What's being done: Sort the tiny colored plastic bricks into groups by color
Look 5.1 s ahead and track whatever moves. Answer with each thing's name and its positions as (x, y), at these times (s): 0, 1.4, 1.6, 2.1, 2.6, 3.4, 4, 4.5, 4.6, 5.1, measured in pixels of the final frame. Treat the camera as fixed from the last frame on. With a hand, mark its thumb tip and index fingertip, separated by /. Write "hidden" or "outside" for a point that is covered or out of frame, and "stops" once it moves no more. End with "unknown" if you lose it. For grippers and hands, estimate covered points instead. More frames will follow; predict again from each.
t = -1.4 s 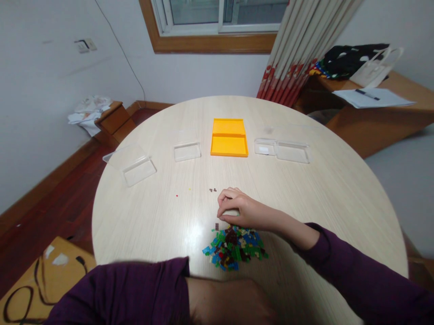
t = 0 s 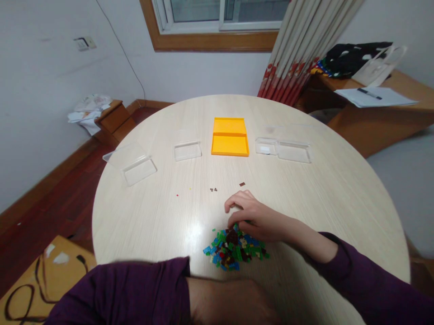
small brown square brick: hidden hidden (254, 183) (256, 182) (258, 182) (261, 182) (254, 184) (264, 183) stops
light blue brick: hidden hidden hidden hidden hidden hidden hidden (243, 212) (242, 204) (243, 202)
right hand: (239, 220)/(230, 231) (252, 198)/(245, 204) (264, 185)/(255, 189) (266, 181)/(257, 184) (261, 184)/(249, 184) (264, 180)/(261, 185) (260, 184)/(252, 189) (255, 206)/(243, 216) (255, 203)/(242, 210) (258, 211)/(250, 226)

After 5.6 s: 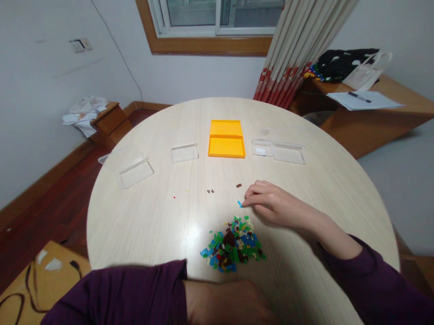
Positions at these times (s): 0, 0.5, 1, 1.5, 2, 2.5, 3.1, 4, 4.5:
light blue brick: hidden hidden hidden hidden hidden hidden (217, 217) (246, 201) (260, 193)
right hand: (253, 201)/(242, 209) (239, 205)/(237, 206) (242, 202)/(235, 206) (244, 201)/(236, 202) (238, 201)/(235, 204) (220, 228)/(221, 232) (226, 216)/(216, 217) (253, 199)/(239, 198) (263, 193)/(257, 194)

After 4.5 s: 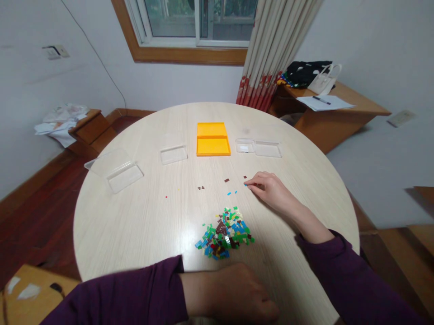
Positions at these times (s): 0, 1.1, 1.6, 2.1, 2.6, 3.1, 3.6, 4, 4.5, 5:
light blue brick: (245, 185) (258, 177) stops
tiny light blue brick: (236, 191) (236, 192) (236, 192) (236, 192) (236, 193) (236, 193) (236, 193) (239, 192) (242, 191) (246, 189)
right hand: (249, 185)/(244, 187) (237, 193)/(232, 194) (230, 195)/(229, 198) (231, 194)/(230, 198) (238, 188)/(233, 190) (265, 177)/(256, 179) (249, 192)/(234, 193) (249, 195)/(232, 194) (250, 195)/(232, 194) (249, 200)/(232, 204)

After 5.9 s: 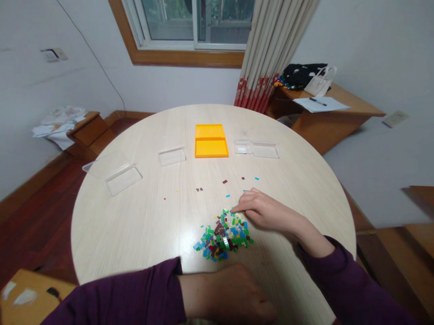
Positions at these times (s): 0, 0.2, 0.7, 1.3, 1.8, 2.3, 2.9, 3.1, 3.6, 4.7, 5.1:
light blue brick: (228, 196) (228, 196) (228, 196) (228, 196) (228, 196) (228, 196) (232, 193) (233, 192) (236, 189) (251, 185) (251, 185)
small light blue brick: (231, 212) (232, 208) (236, 197) (237, 190) (236, 190) (234, 191) (235, 190) (236, 189) hidden (244, 190) (244, 190)
right hand: (243, 208)/(229, 217) (244, 204)/(230, 212) (244, 196)/(233, 197) (253, 187)/(239, 188) (248, 191)/(233, 192) (248, 193)/(231, 191) (247, 193)/(231, 192) (250, 191)/(233, 188) (248, 195)/(232, 194) (267, 186)/(251, 181) (265, 187)/(250, 185)

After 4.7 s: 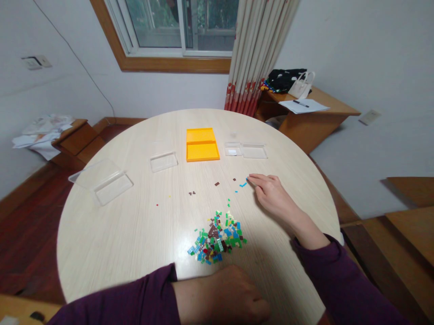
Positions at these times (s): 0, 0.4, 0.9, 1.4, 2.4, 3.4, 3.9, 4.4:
right hand: (257, 186)/(243, 182) (256, 187)/(242, 186) (249, 194)/(233, 188) (250, 194)/(235, 193) (248, 191)/(237, 187) (231, 203)/(224, 204) (232, 200)/(227, 201) (231, 201)/(229, 203)

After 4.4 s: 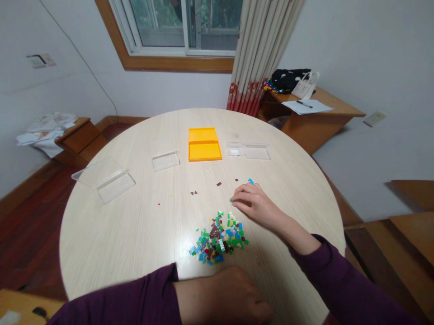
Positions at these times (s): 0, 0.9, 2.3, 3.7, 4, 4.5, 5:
left hand: (258, 319)/(247, 314) (260, 320)/(248, 315) (261, 317)/(245, 314) (164, 189)/(165, 192) (172, 197)/(175, 197) (168, 196)/(174, 199) (179, 202)/(184, 205)
right hand: (233, 201)/(231, 204) (238, 196)/(235, 201) (241, 190)/(234, 192) (193, 205)/(188, 192) (190, 199)/(186, 186) (219, 205)/(209, 201) (212, 226)/(206, 224)

